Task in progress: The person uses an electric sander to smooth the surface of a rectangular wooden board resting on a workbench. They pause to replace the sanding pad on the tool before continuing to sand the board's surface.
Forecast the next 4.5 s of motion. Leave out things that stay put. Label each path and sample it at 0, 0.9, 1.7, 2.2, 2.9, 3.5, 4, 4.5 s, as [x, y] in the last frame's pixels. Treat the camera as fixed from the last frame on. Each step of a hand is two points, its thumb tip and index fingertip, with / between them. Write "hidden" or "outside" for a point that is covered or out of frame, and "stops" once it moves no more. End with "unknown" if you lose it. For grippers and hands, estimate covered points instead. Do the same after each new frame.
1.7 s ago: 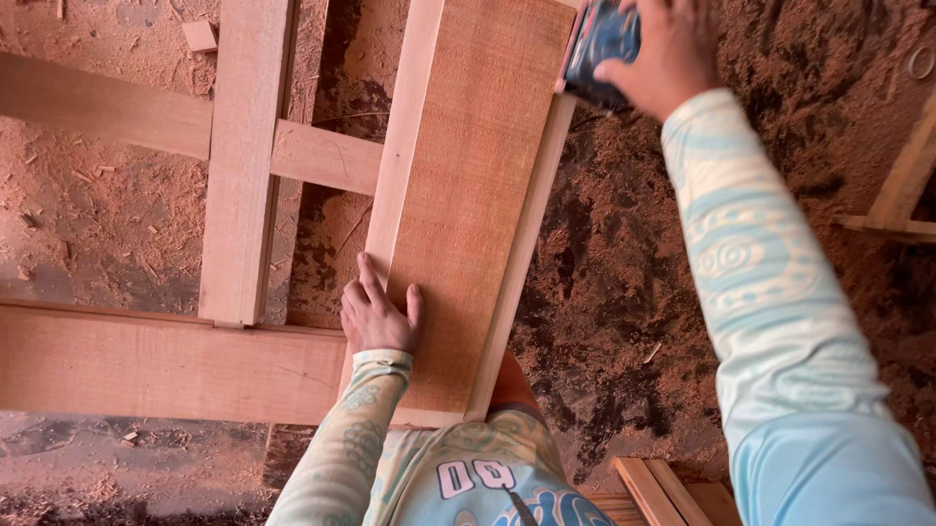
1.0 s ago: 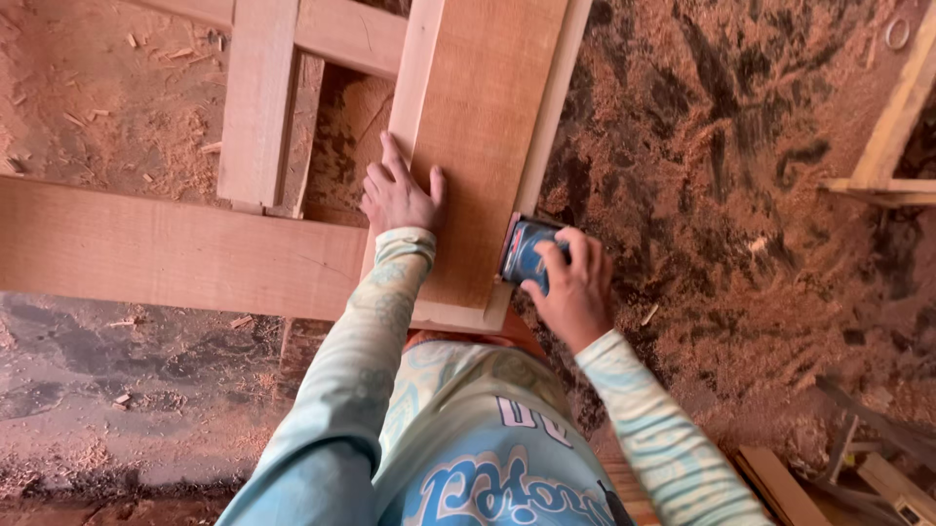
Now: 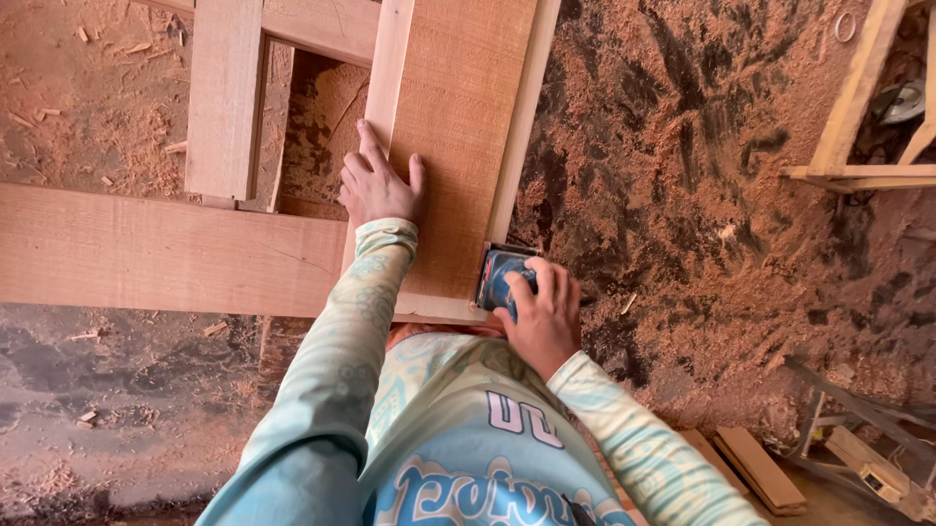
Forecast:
blue electric palm sander: [507, 281] [556, 47] outside [544, 129] [533, 186] outside outside [550, 132]
left hand: [414, 159]/[353, 121] [427, 151]/[369, 107] [429, 140]/[371, 93] [428, 148]/[367, 111] [425, 157]/[366, 117] [437, 149]/[382, 103] [436, 147]/[380, 101] [437, 159]/[380, 116]
right hand: [497, 314]/[511, 279] [559, 75]/[578, 24] outside [545, 161]/[560, 121] [531, 219]/[547, 181] [585, 3]/outside outside [550, 164]/[567, 120]

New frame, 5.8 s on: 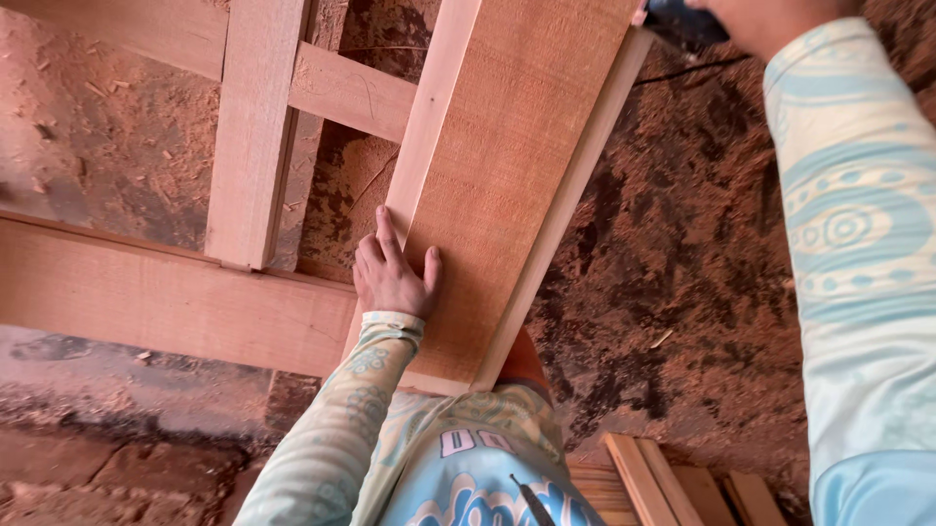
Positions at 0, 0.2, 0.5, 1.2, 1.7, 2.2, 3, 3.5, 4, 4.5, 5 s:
blue electric palm sander: [682, 20] [674, 28] [583, 225] [494, 436] [527, 440] [501, 497] [515, 469] [480, 460] [526, 434] [486, 430] [508, 425]
rectangular wooden board with pale beveled edges: [496, 175] [496, 175] [496, 175] [496, 175] [466, 198] [480, 212] [518, 329] [548, 430] stops
left hand: [434, 250]/[377, 205] [434, 237]/[372, 194] [433, 245]/[363, 207] [432, 252]/[370, 219] [422, 255]/[360, 218] [445, 256]/[390, 241] [516, 324]/[542, 294] [539, 352]/[571, 329] [538, 344]/[568, 324] [541, 349]/[573, 325] [539, 353]/[574, 334]
right hand: [690, 6]/outside [677, 35]/outside [592, 263]/[614, 221] [488, 447]/[501, 436] [523, 455]/[558, 443] [497, 506]/[534, 498] [494, 476]/[531, 475] [461, 466]/[499, 466] [514, 437]/[551, 445] [473, 435]/[509, 441] [491, 431]/[530, 439]

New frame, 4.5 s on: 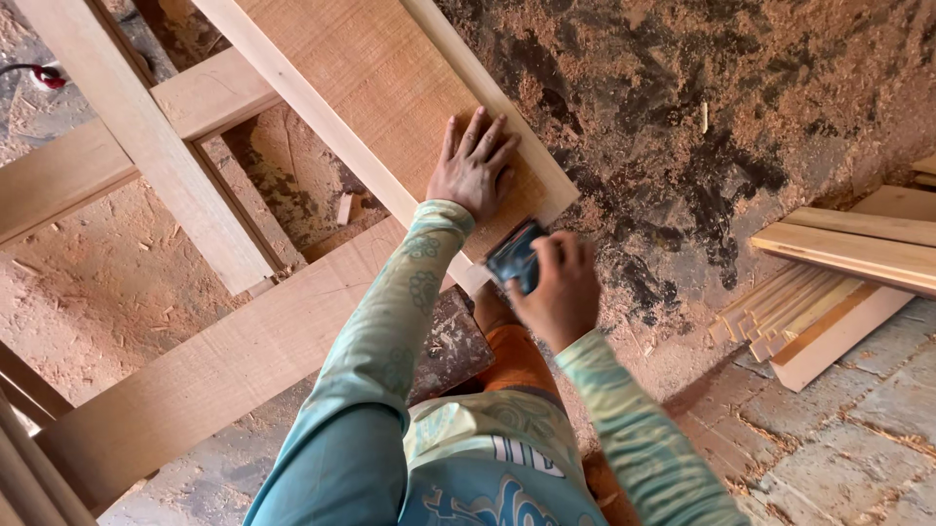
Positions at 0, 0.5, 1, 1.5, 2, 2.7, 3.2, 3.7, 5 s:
blue electric palm sander: [518, 257] [537, 242] [524, 249] [506, 270] [526, 252] [495, 277] [507, 266] [562, 219] [523, 249]
right hand: [517, 274]/[540, 246] [535, 263]/[560, 232] [523, 271]/[549, 242] [498, 298]/[521, 267] [523, 278]/[547, 246] [491, 304]/[514, 270] [505, 291]/[528, 259] [563, 238]/[588, 202] [521, 274]/[547, 238]

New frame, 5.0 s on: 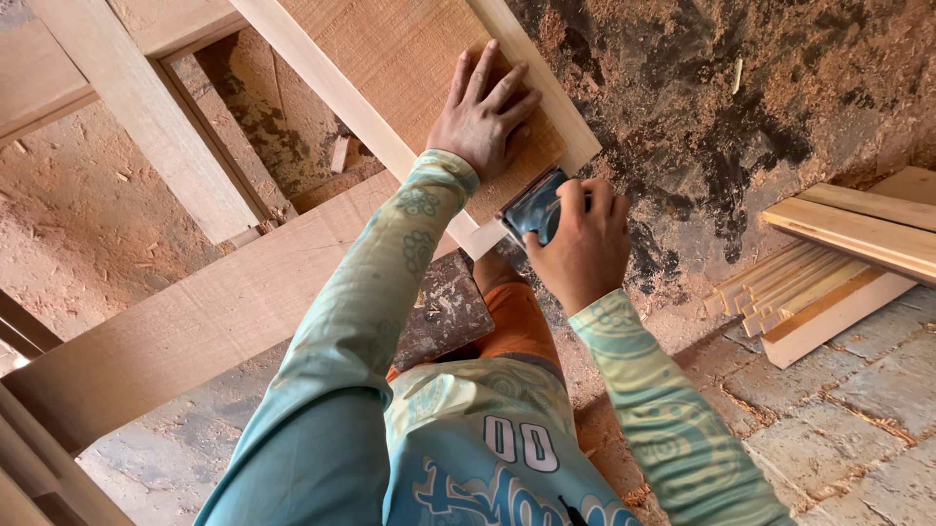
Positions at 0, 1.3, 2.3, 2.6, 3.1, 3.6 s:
blue electric palm sander: [537, 209] [507, 241] [591, 174] [562, 198] [515, 236] [552, 200]
right hand: [532, 236]/[565, 199] [495, 269]/[524, 235] [590, 192]/[623, 147] [562, 217]/[591, 184] [509, 264]/[537, 229] [550, 225]/[578, 186]

